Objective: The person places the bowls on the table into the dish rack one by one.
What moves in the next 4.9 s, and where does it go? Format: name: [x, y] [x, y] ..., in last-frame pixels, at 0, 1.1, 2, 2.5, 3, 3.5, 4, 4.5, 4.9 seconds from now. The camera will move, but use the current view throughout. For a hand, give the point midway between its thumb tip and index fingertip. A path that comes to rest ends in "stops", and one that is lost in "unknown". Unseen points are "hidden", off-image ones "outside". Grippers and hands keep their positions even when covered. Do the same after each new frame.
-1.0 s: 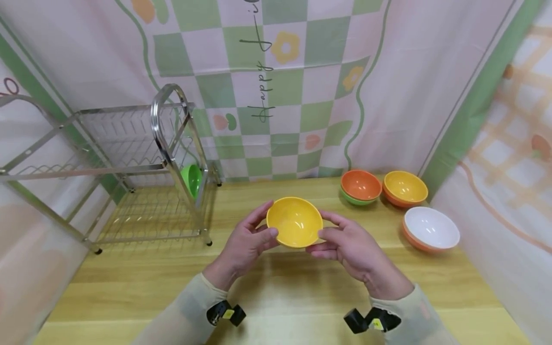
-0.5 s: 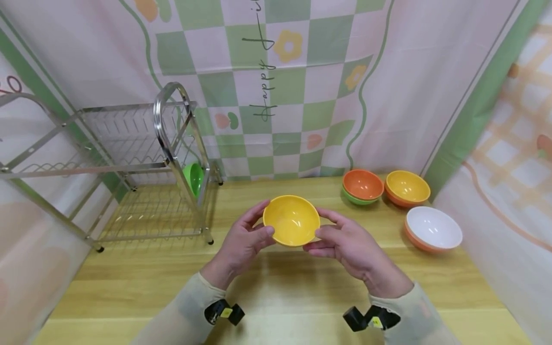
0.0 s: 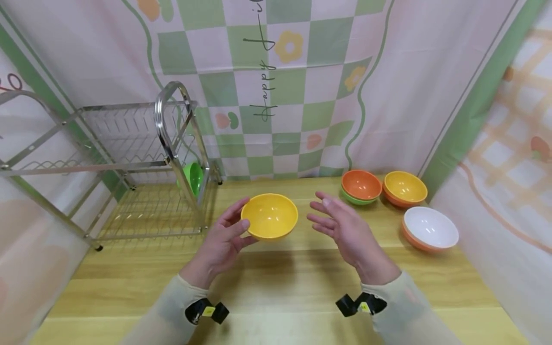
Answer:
small yellow bowl: [270, 216] [203, 218] [151, 203] [148, 200] [147, 190] [146, 182] [155, 181] [164, 182] [169, 182]
left hand: [262, 209] [194, 214] [140, 205] [138, 201] [138, 192] [140, 176] [154, 173] [174, 174] [182, 175]
right hand: [329, 196] [263, 173] [212, 175] [193, 176] stops

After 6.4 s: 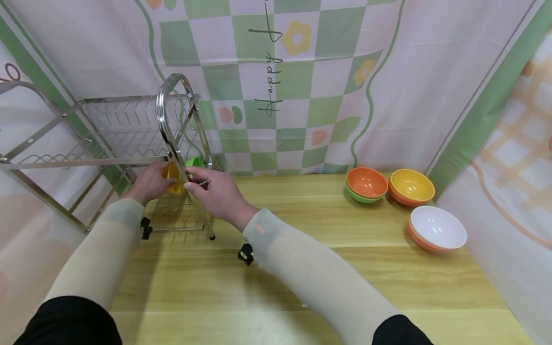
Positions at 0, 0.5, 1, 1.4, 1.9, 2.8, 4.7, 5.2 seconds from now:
left hand: [188, 171] [181, 165] [185, 166] [195, 167] [204, 173] stops
right hand: [195, 177] [195, 179] [197, 185] [207, 198] [241, 193] [318, 186] [484, 201] [477, 219]

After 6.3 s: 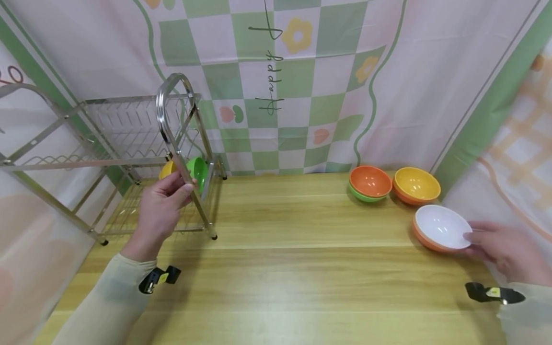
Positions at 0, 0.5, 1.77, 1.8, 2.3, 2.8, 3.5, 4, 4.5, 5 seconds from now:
white bowl: [443, 227] [446, 228] [454, 220] [454, 220] [447, 213] [406, 213] [348, 218] [331, 224] stops
left hand: [204, 176] [204, 176] [204, 178] [204, 178] [204, 177] [204, 177] [203, 177] [202, 177] [202, 178] [202, 190]
right hand: [473, 234] [484, 234] [495, 228] [495, 228] [477, 221] [433, 216] [376, 215] [360, 216] stops

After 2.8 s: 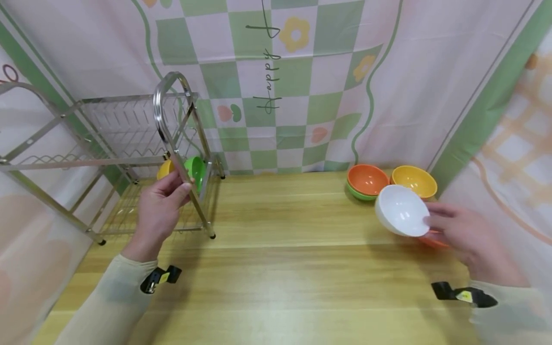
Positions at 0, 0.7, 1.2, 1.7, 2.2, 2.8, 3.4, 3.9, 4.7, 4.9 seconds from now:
white bowl: [403, 211] [345, 217] [329, 222] [326, 224] [326, 223] [324, 222] [313, 222] [307, 225] [302, 224] [300, 224]
left hand: [202, 176] [201, 176] [200, 176] [200, 177] [200, 189] [244, 196] [288, 215] [299, 221] [295, 219] [293, 219]
right hand: [429, 214] [373, 213] [358, 215] [356, 216] [357, 215] [355, 213] [344, 213] [337, 215] [333, 216] [331, 216]

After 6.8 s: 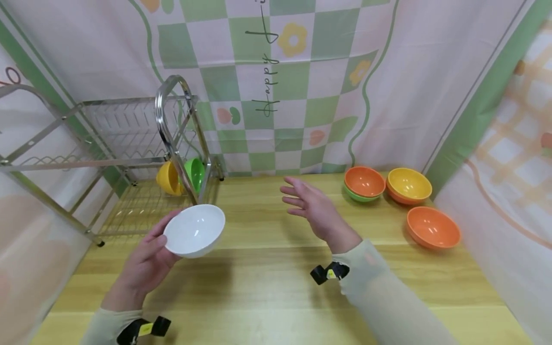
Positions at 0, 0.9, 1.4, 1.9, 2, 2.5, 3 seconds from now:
white bowl: [195, 231] [145, 212] [138, 209] [131, 209] [130, 207] [123, 191] [130, 184]
left hand: [186, 222] [136, 213] [130, 209] [121, 212] [119, 210] [113, 188] [124, 175]
right hand: [299, 179] [249, 171] [207, 182] [198, 185] stops

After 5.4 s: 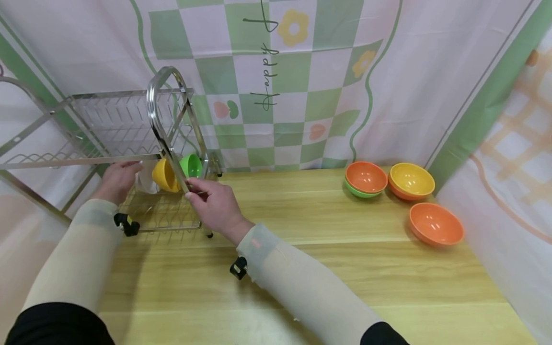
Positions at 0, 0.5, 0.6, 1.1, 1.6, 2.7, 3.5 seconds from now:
right hand: [195, 187] [195, 188] [195, 188] [197, 189] [198, 189] [217, 193] [316, 182]

